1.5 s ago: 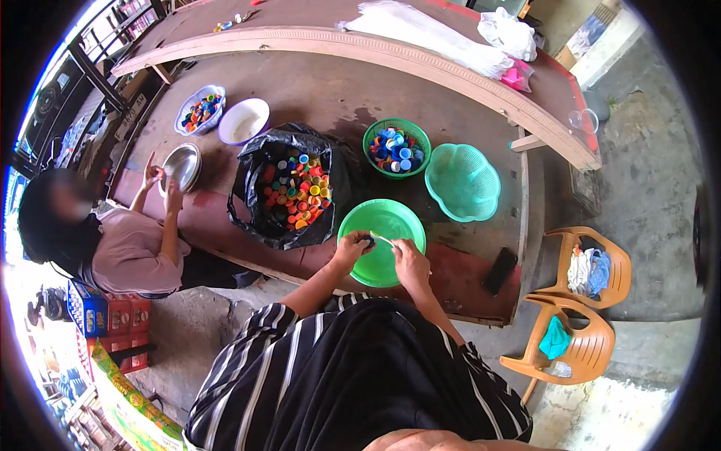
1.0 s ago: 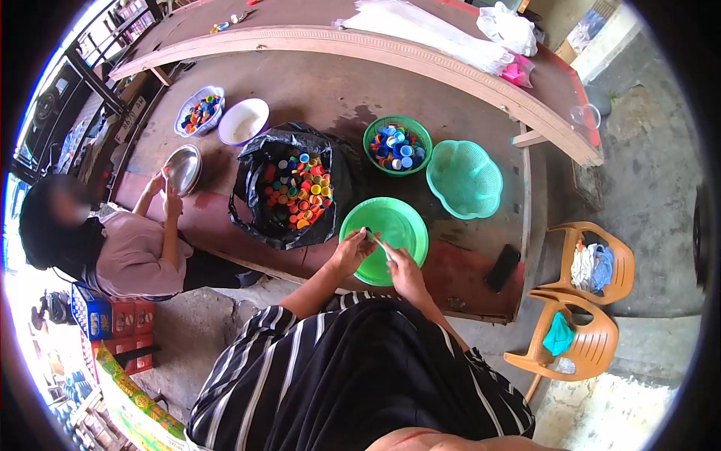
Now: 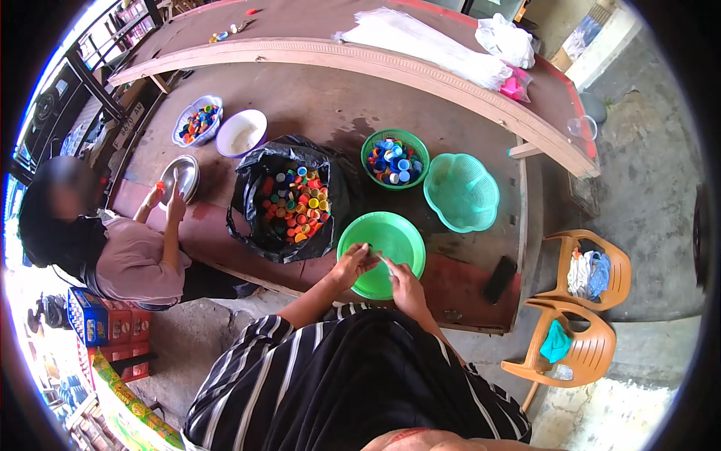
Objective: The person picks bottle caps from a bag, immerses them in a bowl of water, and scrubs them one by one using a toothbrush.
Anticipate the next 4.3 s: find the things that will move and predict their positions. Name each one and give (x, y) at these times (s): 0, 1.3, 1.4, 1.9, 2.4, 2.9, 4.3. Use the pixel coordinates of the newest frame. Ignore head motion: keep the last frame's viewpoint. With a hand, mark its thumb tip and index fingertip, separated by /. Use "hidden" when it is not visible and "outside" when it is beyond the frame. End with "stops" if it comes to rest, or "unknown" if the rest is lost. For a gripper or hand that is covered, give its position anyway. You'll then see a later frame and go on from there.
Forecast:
white and green toothbrush: (383, 259) (399, 253) (393, 250) (388, 253) (384, 256) (388, 259) (397, 253)
left hand: (364, 245)/(370, 246) (366, 250)/(370, 238) (365, 255)/(369, 241) (375, 259)/(371, 237) (370, 262)/(365, 240) (368, 262)/(362, 241) (372, 255)/(369, 234)
right hand: (393, 278)/(387, 259) (405, 263)/(401, 247) (399, 263)/(394, 248) (397, 266)/(392, 252) (395, 269)/(389, 256) (396, 269)/(390, 257) (405, 266)/(402, 251)

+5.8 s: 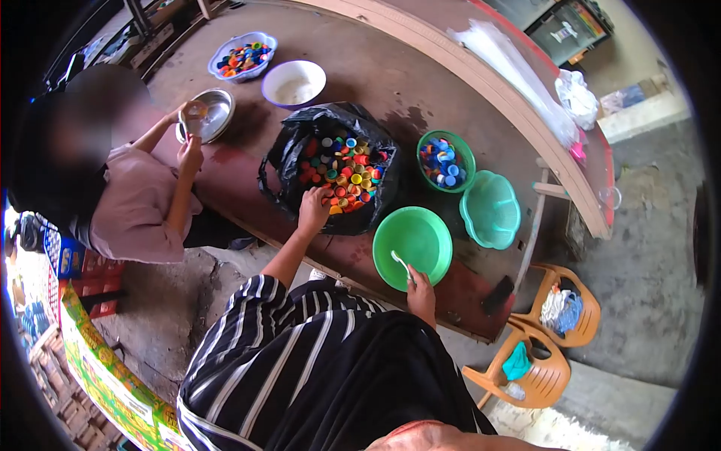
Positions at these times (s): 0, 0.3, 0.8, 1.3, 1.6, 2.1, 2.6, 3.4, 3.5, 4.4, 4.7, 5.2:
white and green toothbrush: (403, 265) (399, 266) (398, 258) (409, 243) (411, 241) (411, 251) (418, 245) (423, 248) (416, 252) (416, 254) (415, 248) (417, 255)
orange-yellow bottle cap: hidden hidden hidden hidden hidden hidden (394, 209) (400, 235) (398, 234) (402, 231) (405, 228) (404, 240)
left hand: (328, 200)/(329, 193) (339, 192)/(341, 184) (342, 185)/(340, 177) (345, 179)/(343, 178) (341, 178)/(337, 171) (342, 171)/(339, 167) (398, 214)/(400, 205) (402, 242)/(402, 232) (403, 237)/(403, 231) (402, 225)/(405, 228) (404, 222)/(406, 225) (405, 235)/(403, 235)
right hand: (411, 281)/(411, 267) (403, 281)/(406, 267) (400, 274)/(404, 260) (411, 256)/(414, 243) (413, 254)/(416, 241) (411, 262)/(416, 248) (418, 256)/(421, 252) (425, 254)/(425, 255) (417, 254)/(419, 255) (417, 257)/(419, 259) stops

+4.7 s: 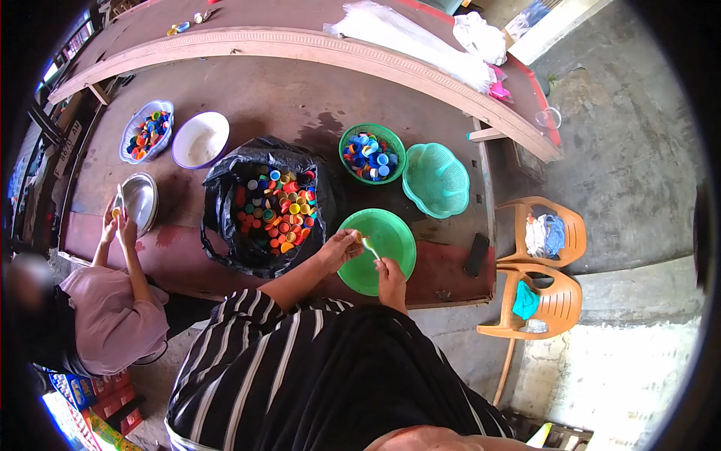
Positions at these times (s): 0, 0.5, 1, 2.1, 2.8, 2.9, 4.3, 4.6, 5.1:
left hand: (354, 232)/(357, 234) (360, 243)/(359, 243) (362, 247)/(363, 247) (362, 250)/(357, 243) (362, 254)/(361, 247) (363, 254)/(362, 247) (361, 244)/(359, 237) (360, 248)/(359, 238) (361, 252)/(359, 241)

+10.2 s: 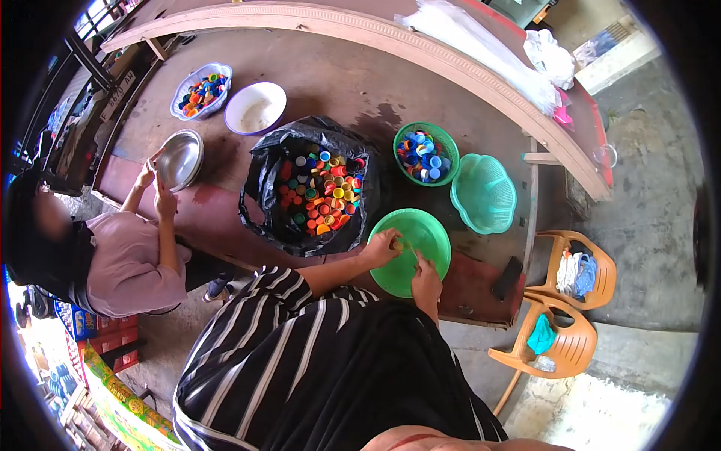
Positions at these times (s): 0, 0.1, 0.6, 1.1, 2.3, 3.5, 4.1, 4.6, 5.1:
white and green toothbrush: (413, 251) (409, 258) (412, 257) (413, 256) (421, 242) (416, 250) (412, 256) (434, 250) (435, 259)
orange-yellow bottle cap: (397, 244) (394, 242) (396, 246) (392, 245) (392, 242) (388, 247) (388, 248) (417, 206) hidden
left hand: (399, 253)/(399, 237) (399, 252)/(399, 234) (400, 257)/(399, 240) (395, 249)/(397, 242) (399, 249)/(399, 240) (394, 255)/(394, 242) (394, 251)/(392, 244) (415, 210)/(417, 199) (391, 194)/(389, 186)
right hand: (420, 268)/(418, 250) (414, 273)/(411, 254) (418, 274)/(415, 254) (416, 260)/(416, 256) (423, 249)/(424, 250) (420, 257)/(420, 257) (420, 260)/(420, 257) (439, 256)/(440, 255) (440, 264)/(440, 263)

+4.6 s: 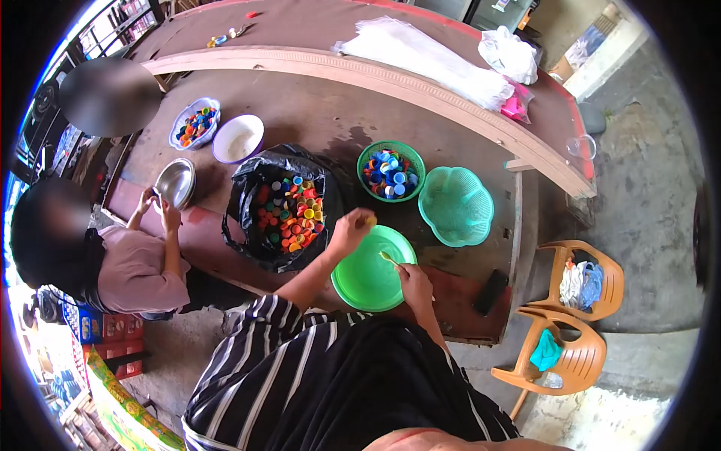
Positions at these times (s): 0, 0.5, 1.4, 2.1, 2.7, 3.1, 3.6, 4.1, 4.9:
white and green toothbrush: (394, 264) (397, 273) (375, 285) (372, 270) (366, 268) (379, 269) (374, 273) (369, 266) (372, 268)
left hand: (370, 225)/(371, 214) (344, 210)/(342, 203) (310, 216)/(310, 208) (355, 253)/(360, 251) (358, 258)/(365, 256) (357, 253)/(361, 251) (358, 249)/(364, 254) (358, 243)/(363, 253) (364, 248)/(369, 247)
right hand: (399, 269)/(402, 268) (402, 278)/(404, 277) (379, 299)/(380, 289) (374, 278)/(376, 273) (371, 279)/(375, 276) (383, 277)/(386, 275) (375, 282)/(378, 278) (372, 280)/(375, 276) (376, 277)/(379, 272)

